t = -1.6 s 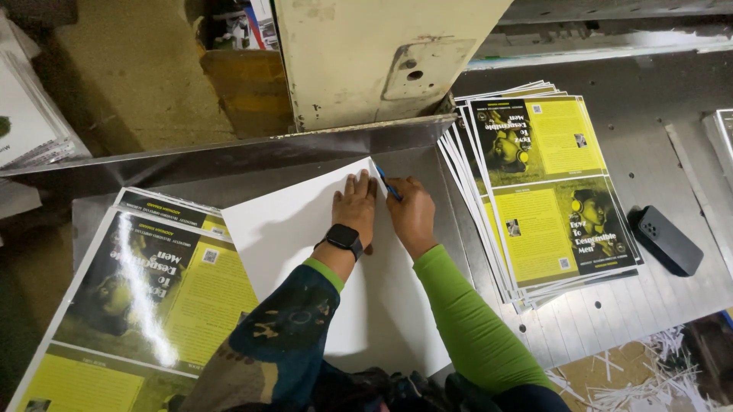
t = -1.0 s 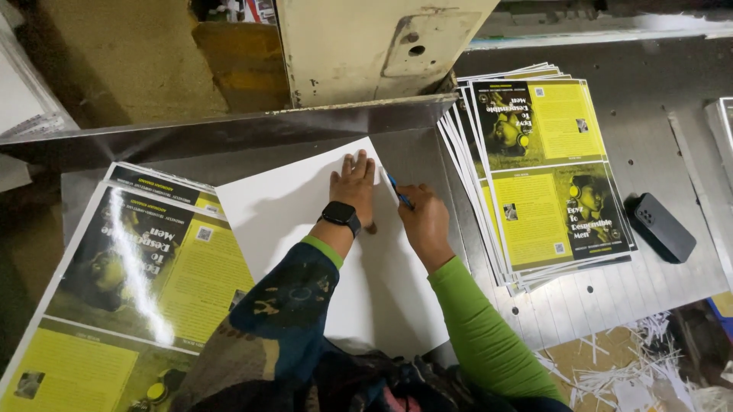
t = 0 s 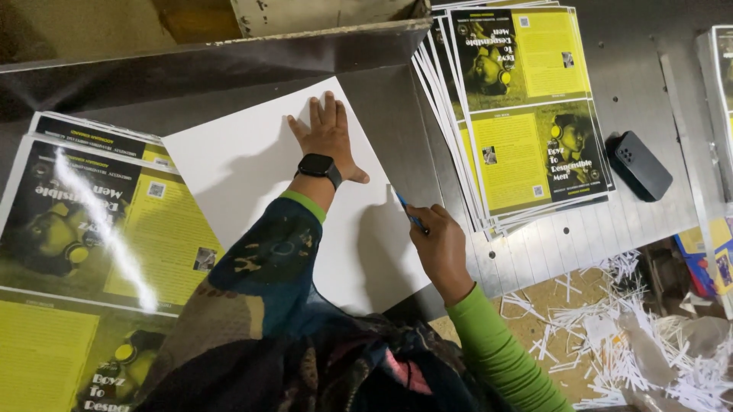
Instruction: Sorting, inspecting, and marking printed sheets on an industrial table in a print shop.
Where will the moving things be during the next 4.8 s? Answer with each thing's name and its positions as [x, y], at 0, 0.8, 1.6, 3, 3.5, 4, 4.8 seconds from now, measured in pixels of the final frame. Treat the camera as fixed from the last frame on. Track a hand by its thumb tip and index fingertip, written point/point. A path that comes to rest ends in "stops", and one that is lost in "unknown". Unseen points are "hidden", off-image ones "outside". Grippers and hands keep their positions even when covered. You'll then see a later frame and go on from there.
blue utility knife: [408, 211] [437, 268] [466, 303] [480, 253] [501, 332] [572, 347] outside
yellow and black printed sheet with white back: [298, 212] [296, 205] [291, 207] [326, 289] [319, 274] [352, 226] [421, 298]
left hand: [367, 181]/[339, 106] [364, 184]/[337, 102] [351, 148]/[317, 94] [385, 205]/[371, 208] [323, 175]/[308, 176] [292, 189]/[278, 188] outside/[382, 341]
right hand: [417, 227]/[408, 214] [443, 283]/[437, 267] [470, 328]/[481, 300] [447, 267]/[455, 257] [486, 345]/[484, 340] [554, 367]/[572, 339] [536, 389]/[530, 388]

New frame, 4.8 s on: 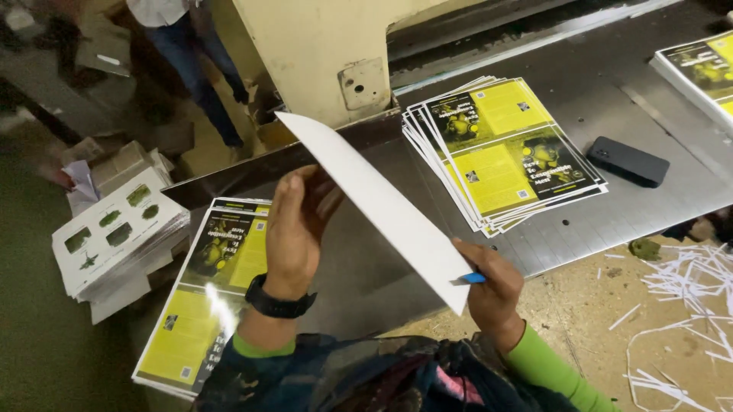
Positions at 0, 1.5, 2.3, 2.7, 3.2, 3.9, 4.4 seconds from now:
blue utility knife: [471, 278] [539, 261] [512, 281] [510, 282] [506, 281] [504, 285] [480, 266]
yellow and black printed sheet with white back: [378, 212] [386, 238] [368, 263] [383, 279] [383, 281] [385, 278] [357, 272]
left hand: [294, 176]/[315, 166] [295, 267]/[300, 255] [268, 283]/[269, 265] [277, 287]/[280, 278] [276, 287]/[281, 270] [280, 280]/[278, 261] [255, 222]/[264, 213]
right hand: [461, 258]/[455, 256] [505, 266]/[515, 261] [488, 298]/[493, 295] [491, 298]/[492, 292] [490, 299]/[493, 301] [487, 303]/[491, 300] [463, 279]/[462, 269]

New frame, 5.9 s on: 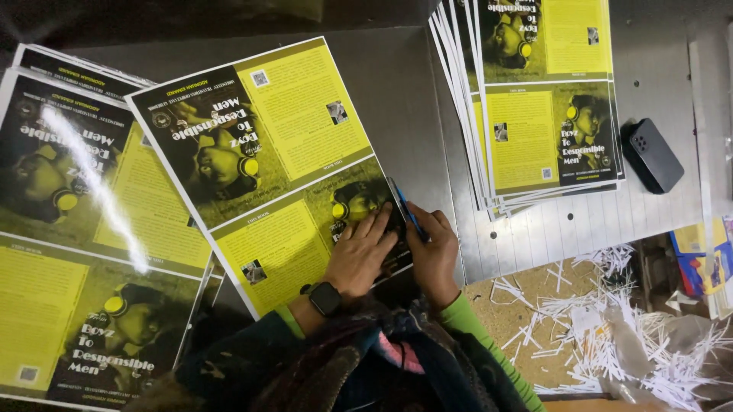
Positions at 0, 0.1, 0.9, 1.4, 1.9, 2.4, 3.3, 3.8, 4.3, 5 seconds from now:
blue utility knife: [410, 214] [405, 206] [402, 202] [409, 223] [420, 248] [430, 263] [410, 226] [426, 261] [433, 284] [476, 313]
left hand: [375, 265]/[395, 232] [377, 267]/[393, 227] [375, 250]/[394, 221] [378, 243]/[395, 216] [378, 267]/[394, 220] [385, 274]/[393, 220] [375, 267]/[393, 221] [384, 271]/[393, 221] [387, 273]/[393, 220] [414, 287]/[412, 239]
right hand: [408, 226]/[408, 206] [404, 214]/[402, 194] [404, 210]/[397, 194] [410, 233]/[405, 217] [423, 258]/[417, 240] [434, 281]/[431, 265] [411, 236]/[408, 218] [428, 275]/[424, 258] [441, 304]/[436, 291] [476, 333]/[487, 315]

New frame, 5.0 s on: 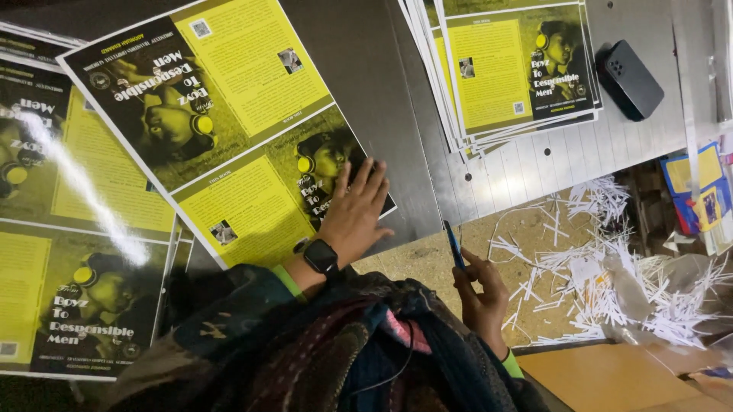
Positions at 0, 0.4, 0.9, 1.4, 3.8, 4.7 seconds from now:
blue utility knife: [455, 250] [487, 265] [452, 244] [487, 277] [518, 258] [410, 232]
yellow and black printed sheet with white back: [240, 140] [240, 140] [240, 140] [240, 140] [268, 171] [265, 176]
left hand: [392, 232]/[385, 184] [410, 276]/[453, 283] [404, 274]/[408, 267] [198, 232]/[193, 222] [159, 247]/[139, 209] [163, 249]/[139, 214]
right hand: [456, 270]/[466, 250] [483, 286]/[494, 269] [451, 252]/[446, 232] [487, 280]/[483, 273] [507, 267]/[513, 246] [394, 244]/[389, 231]

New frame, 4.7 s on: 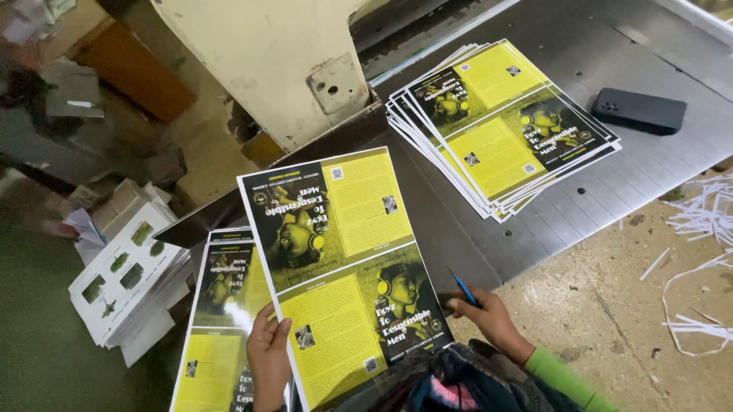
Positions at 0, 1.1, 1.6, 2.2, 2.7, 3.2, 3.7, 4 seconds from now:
blue utility knife: [465, 291] [480, 292] [492, 285] [492, 286] [486, 283] [498, 280] [567, 220] [616, 177]
yellow and black printed sheet with white back: [344, 269] [364, 256] [379, 239] [380, 237] [368, 225] [356, 217] [471, 153] [531, 115]
left hand: [289, 322]/[277, 304] [296, 306]/[299, 288] [303, 300]/[310, 282] [324, 308]/[310, 287] [318, 304]/[298, 281] [327, 303]/[305, 287] [372, 322]/[365, 291] [325, 353]/[308, 329]
right hand: [452, 303]/[449, 295] [461, 309]/[463, 297] [469, 301]/[474, 289] [469, 301]/[476, 289] [465, 299]/[471, 294] [467, 289]/[469, 282] [531, 225]/[534, 227] [573, 180]/[581, 179]

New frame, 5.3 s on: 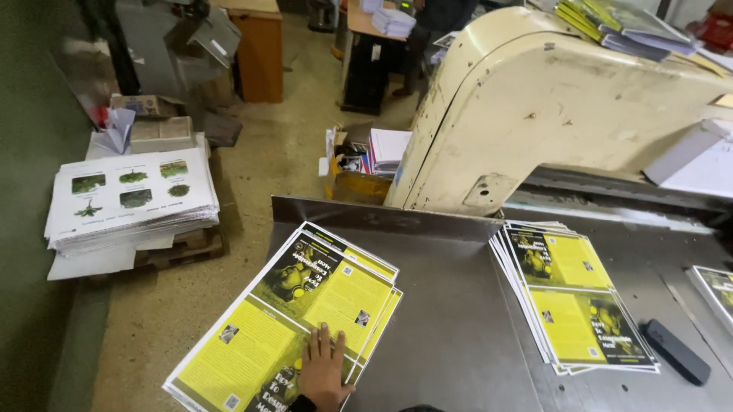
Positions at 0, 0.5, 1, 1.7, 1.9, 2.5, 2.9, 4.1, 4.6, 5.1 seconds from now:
blue utility knife: hidden [519, 399] [452, 356] [486, 359] [501, 363] [537, 390] [552, 409] [558, 329] [606, 344] [625, 384]
yellow and black printed sheet with white back: [292, 323] [293, 329] [317, 373] [365, 315] [380, 310] [420, 320] [428, 335] [436, 387] [452, 392] [443, 379]
left hand: [355, 390]/[341, 330] [342, 374]/[343, 350] outside [231, 341]/[229, 324] [253, 331]/[267, 322] [297, 343]/[301, 324] [311, 353]/[316, 339] [325, 376]/[322, 360] [348, 383]/[347, 368] [336, 375]/[332, 359]

